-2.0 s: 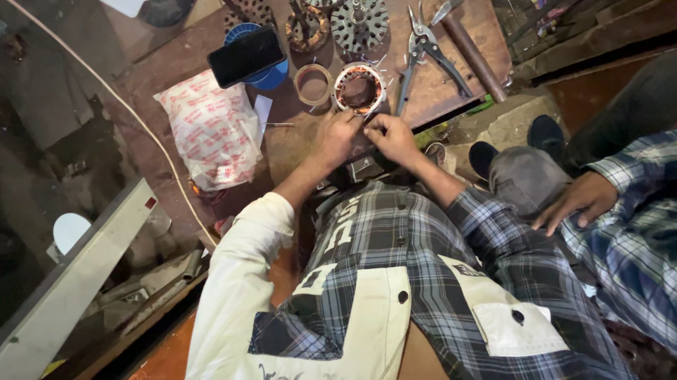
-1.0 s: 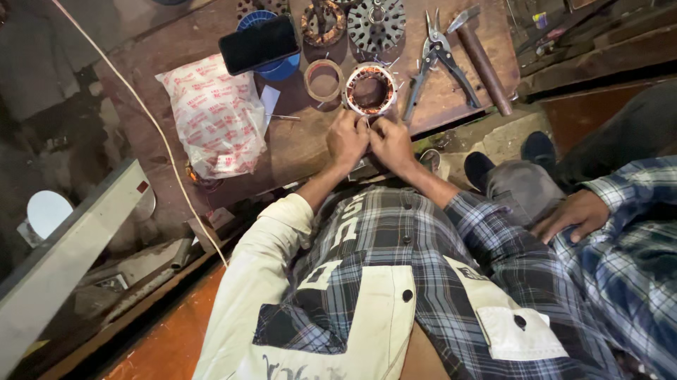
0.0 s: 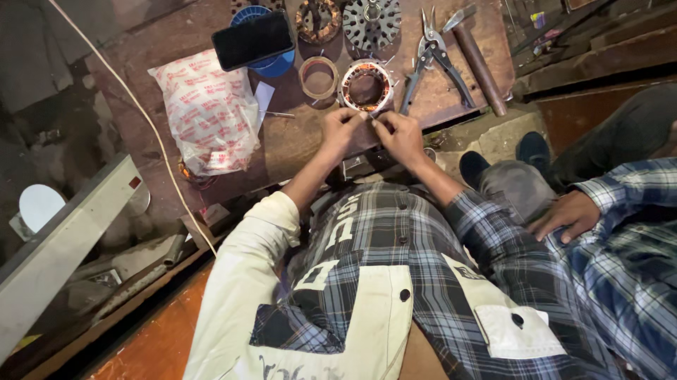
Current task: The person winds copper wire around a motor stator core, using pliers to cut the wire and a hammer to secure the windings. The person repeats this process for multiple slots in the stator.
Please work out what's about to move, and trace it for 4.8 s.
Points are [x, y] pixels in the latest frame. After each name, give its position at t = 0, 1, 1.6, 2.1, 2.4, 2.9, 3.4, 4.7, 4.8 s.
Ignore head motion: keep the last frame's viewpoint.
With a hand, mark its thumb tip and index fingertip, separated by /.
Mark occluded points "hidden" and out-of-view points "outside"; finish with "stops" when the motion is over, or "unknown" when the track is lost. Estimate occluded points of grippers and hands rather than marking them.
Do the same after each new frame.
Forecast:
white stator with copper windings: [366, 87] [365, 88] [366, 84] [358, 89] [366, 86] [354, 104] [349, 95] stops
black-handled cutting pliers: [432, 52] [432, 52] [432, 52] [432, 52] [432, 52] [432, 52] [420, 98] [405, 136] [405, 135]
left hand: [366, 115]/[365, 117] [372, 123]/[368, 116] [367, 119]/[367, 112] [359, 126]/[354, 117] [362, 122]/[356, 106] [349, 142]/[354, 119] [341, 125]/[322, 109] [332, 123]/[324, 114] [330, 123]/[326, 101]
right hand: [376, 122]/[378, 119] [376, 121]/[378, 118] [367, 118]/[368, 112] [370, 119]/[373, 115] [381, 116]/[386, 116] [388, 114]/[443, 66] [428, 125]/[427, 106] [426, 179]/[408, 141] [426, 179]/[407, 143]

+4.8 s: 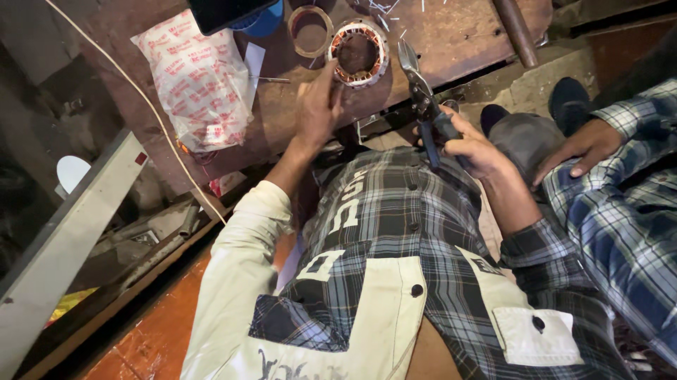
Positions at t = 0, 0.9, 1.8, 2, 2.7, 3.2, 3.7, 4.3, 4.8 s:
black-handled cutting pliers: [424, 100] [401, 126] [379, 123] [380, 122] [372, 123] [392, 99] [424, 7] stops
wooden-handled hammer: [514, 25] [514, 25] [514, 25] [514, 25] [514, 25] [514, 25] outside [415, 81] [398, 81]
left hand: [340, 89]/[333, 64] [338, 102]/[340, 67] [331, 88]/[332, 91] [334, 89]/[334, 91] [334, 91]/[331, 94] [314, 89]/[313, 90] [319, 83]/[276, 66] [386, 77]/[329, 37] [386, 76]/[331, 37]
right hand: [448, 150]/[427, 108] [428, 162]/[404, 130] [406, 157]/[382, 129] [407, 156]/[383, 128] [395, 156]/[375, 125] [411, 142]/[407, 91] [464, 1]/outside [415, 78]/[416, 44] [399, 82]/[402, 54]

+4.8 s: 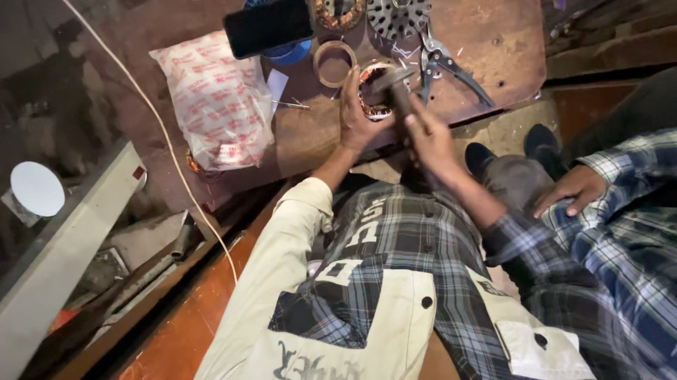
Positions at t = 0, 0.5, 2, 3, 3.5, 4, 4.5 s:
wooden-handled hammer: [409, 121] [443, 142] [449, 142] [419, 135] [411, 127] [436, 127] [425, 127]
left hand: [395, 115]/[351, 77] [364, 133]/[359, 93] [398, 133]/[350, 75] [389, 126]/[356, 79] [387, 124]/[351, 78] [394, 130]/[359, 78] [393, 126]/[359, 76]
right hand: [410, 122]/[412, 98] [425, 132]/[428, 107] [409, 138]/[409, 110] [398, 142]/[402, 119] [396, 134]/[396, 114] [411, 141]/[409, 117] [400, 131]/[402, 109]

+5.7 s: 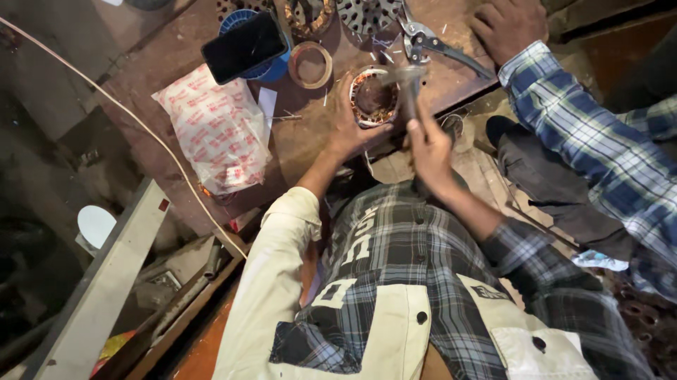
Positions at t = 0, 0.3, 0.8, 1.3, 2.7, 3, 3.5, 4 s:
white stator with copper windings: [373, 97] [380, 92] [374, 96] [376, 101] [395, 87] [365, 98] [365, 98] [346, 90]
wooden-handled hammer: [413, 118] [394, 129] [398, 131] [423, 126] [401, 130] [394, 101] [406, 136] [412, 77]
left hand: [386, 130]/[346, 78] [388, 126]/[350, 79] [387, 125]/[345, 78] [358, 121]/[359, 107] [392, 127]/[342, 81] [355, 155]/[309, 128] [348, 139]/[313, 114] [362, 129]/[350, 100]
right hand: [404, 130]/[407, 103] [393, 136]/[396, 109] [403, 133]/[402, 106] [421, 133]/[422, 107] [400, 132]/[396, 105] [393, 108]/[388, 78] [406, 149]/[402, 126] [408, 97]/[422, 60]

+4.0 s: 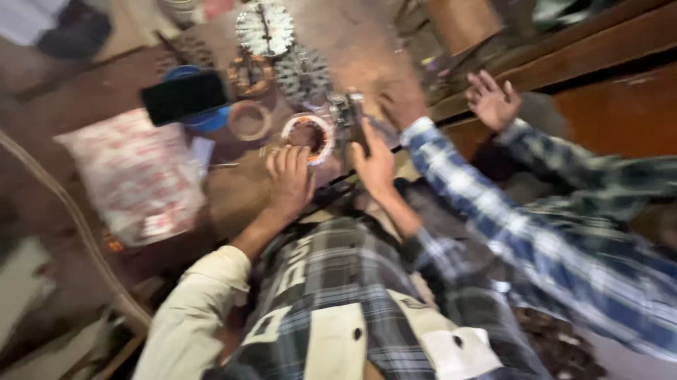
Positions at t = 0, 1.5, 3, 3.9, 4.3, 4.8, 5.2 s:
white stator with copper windings: [308, 137] [323, 152] [311, 159] [312, 159] [322, 169] [347, 148] [346, 149]
wooden-handled hammer: [362, 132] [405, 133] stops
left hand: [318, 174]/[309, 148] [318, 182]/[322, 168] [292, 158]/[272, 167] [287, 155]/[272, 159] [318, 166]/[290, 147] [323, 186]/[334, 164] [340, 187]/[338, 165]
right hand: [359, 148]/[370, 120] [323, 144]/[324, 142] [300, 144]/[299, 138] [298, 144]/[295, 138] [320, 152]/[317, 144] [348, 179]/[345, 165] [349, 179]/[343, 166]

